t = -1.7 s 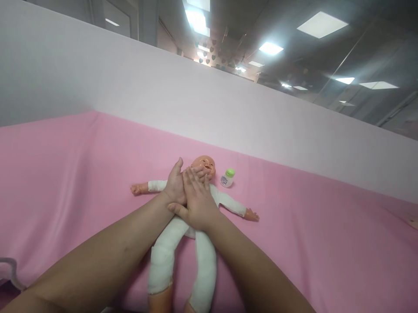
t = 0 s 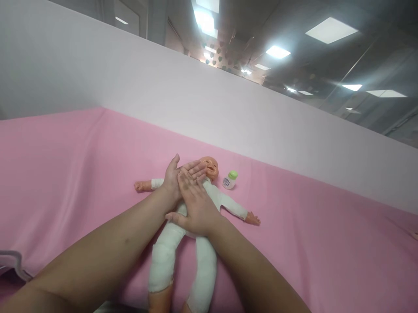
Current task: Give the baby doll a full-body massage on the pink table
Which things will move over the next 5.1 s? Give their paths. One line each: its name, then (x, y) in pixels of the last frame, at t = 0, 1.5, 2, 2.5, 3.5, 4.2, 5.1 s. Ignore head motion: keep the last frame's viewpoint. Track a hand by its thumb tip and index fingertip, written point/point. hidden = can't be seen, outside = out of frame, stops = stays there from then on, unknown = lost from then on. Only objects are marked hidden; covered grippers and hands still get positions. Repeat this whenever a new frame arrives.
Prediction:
baby doll in white outfit: (193, 217) (193, 217) (196, 209) stops
left hand: (180, 155)/(199, 160) (172, 152)/(192, 157) (190, 164)/(195, 168) (193, 182)/(197, 180) (218, 243)/(229, 230) (191, 181)/(191, 183) (194, 183)/(193, 182)
right hand: (165, 217)/(177, 175) (168, 204)/(176, 178) (189, 214)/(188, 190) (178, 249)/(175, 212) (218, 193)/(213, 194) (200, 211)/(191, 199) (217, 190)/(213, 192)

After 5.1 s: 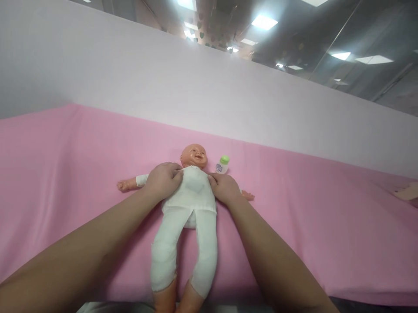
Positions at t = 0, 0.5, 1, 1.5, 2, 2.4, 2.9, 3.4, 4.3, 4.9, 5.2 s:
left hand: (184, 174)/(184, 173) (209, 211)/(216, 201) (191, 176)/(195, 168) (180, 170)/(182, 173) (181, 171)/(183, 173) (201, 201)/(209, 201) (195, 182)/(200, 176) (181, 170)/(183, 174) (205, 201)/(209, 196) (201, 194)/(203, 174) (194, 187)/(190, 168)
right hand: (209, 177)/(207, 180) (214, 178)/(211, 182) (205, 181)/(202, 174) (175, 231)/(167, 202) (204, 180)/(200, 171) (210, 179)/(208, 185) (211, 180)/(205, 180) (178, 224)/(164, 213) (212, 179)/(210, 184) (212, 180)/(207, 181) (212, 181)/(210, 183)

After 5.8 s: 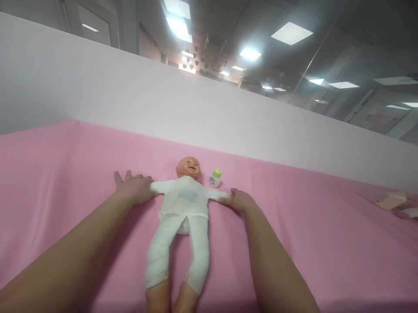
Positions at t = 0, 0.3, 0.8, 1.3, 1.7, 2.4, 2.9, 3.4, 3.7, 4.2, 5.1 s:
left hand: (159, 190)/(152, 182) (147, 183)/(139, 174) (144, 178)/(133, 164) (139, 174)/(139, 174) (143, 171)/(140, 175) (144, 175)/(142, 171) (142, 173)/(143, 172) (143, 175)/(141, 171) (144, 173)/(141, 174) (143, 170)/(142, 175) (146, 173)/(141, 176)
right hand: (219, 199)/(231, 191) (225, 198)/(233, 193) (229, 193)/(230, 185) (230, 187)/(231, 187) (229, 183)/(231, 190) (226, 190)/(231, 190) (229, 186)/(228, 189) (230, 190)/(229, 187) (226, 190)/(229, 191) (228, 185)/(230, 192) (225, 190)/(231, 193)

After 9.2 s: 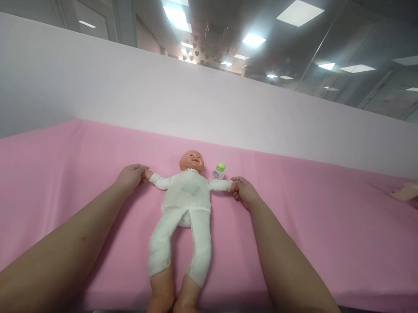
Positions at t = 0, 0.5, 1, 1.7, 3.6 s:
left hand: (146, 171)/(149, 170) (162, 179)/(159, 179) (166, 174)/(164, 172) (175, 184)/(175, 184) (154, 173)/(152, 171)
right hand: (233, 184)/(232, 182) (231, 179)/(230, 177) (228, 177)/(233, 171) (210, 191)/(207, 180) (227, 183)/(228, 184)

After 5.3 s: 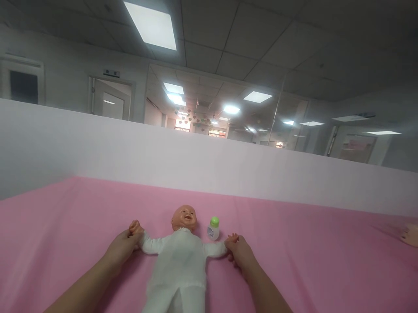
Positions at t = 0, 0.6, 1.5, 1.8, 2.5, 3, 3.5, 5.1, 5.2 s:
right hand: (224, 242)/(229, 241) (208, 252)/(203, 237) (225, 235)/(229, 232) (226, 234)/(232, 227) (197, 268)/(189, 260) (226, 237)/(230, 233) (221, 238)/(228, 222) (212, 242)/(216, 226) (201, 258)/(199, 245)

